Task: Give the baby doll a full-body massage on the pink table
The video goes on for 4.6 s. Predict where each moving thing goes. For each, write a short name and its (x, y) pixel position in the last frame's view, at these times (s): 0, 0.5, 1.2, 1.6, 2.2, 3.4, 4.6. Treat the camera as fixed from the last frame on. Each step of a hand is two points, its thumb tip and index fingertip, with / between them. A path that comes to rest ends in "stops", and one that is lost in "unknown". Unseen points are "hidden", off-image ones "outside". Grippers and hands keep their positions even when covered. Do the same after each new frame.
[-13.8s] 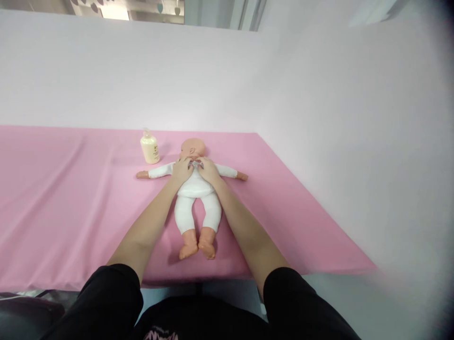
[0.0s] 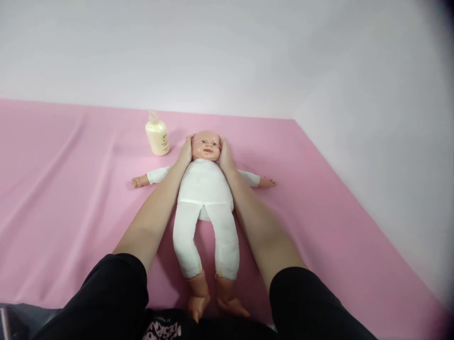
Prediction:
left hand: (191, 130)/(202, 133) (205, 140)/(209, 132) (208, 147)/(208, 133) (202, 144)/(199, 129) (201, 146)/(205, 139) (194, 143)/(192, 132) (191, 138)/(193, 132)

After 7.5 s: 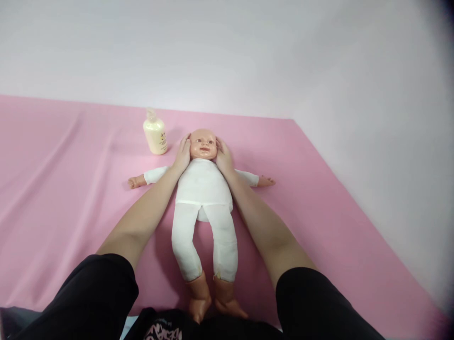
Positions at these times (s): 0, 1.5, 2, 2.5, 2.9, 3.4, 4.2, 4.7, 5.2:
left hand: (188, 137)/(191, 132) (188, 138)/(191, 132) (191, 137)/(192, 132) (190, 137)/(191, 133) (205, 149)/(191, 132) (192, 139)/(192, 132) (204, 148)/(190, 131) (208, 152)/(190, 131) (205, 149)/(191, 131)

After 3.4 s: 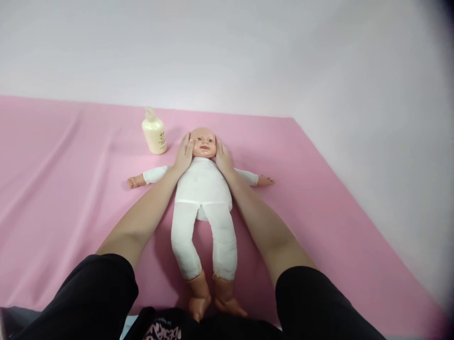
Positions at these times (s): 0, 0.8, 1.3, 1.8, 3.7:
left hand: (191, 139)/(191, 132) (204, 147)/(189, 131) (207, 152)/(189, 130) (205, 148)/(190, 131) unknown
right hand: (218, 137)/(211, 135) (201, 149)/(212, 134) (203, 146)/(213, 134) (210, 143)/(212, 133) unknown

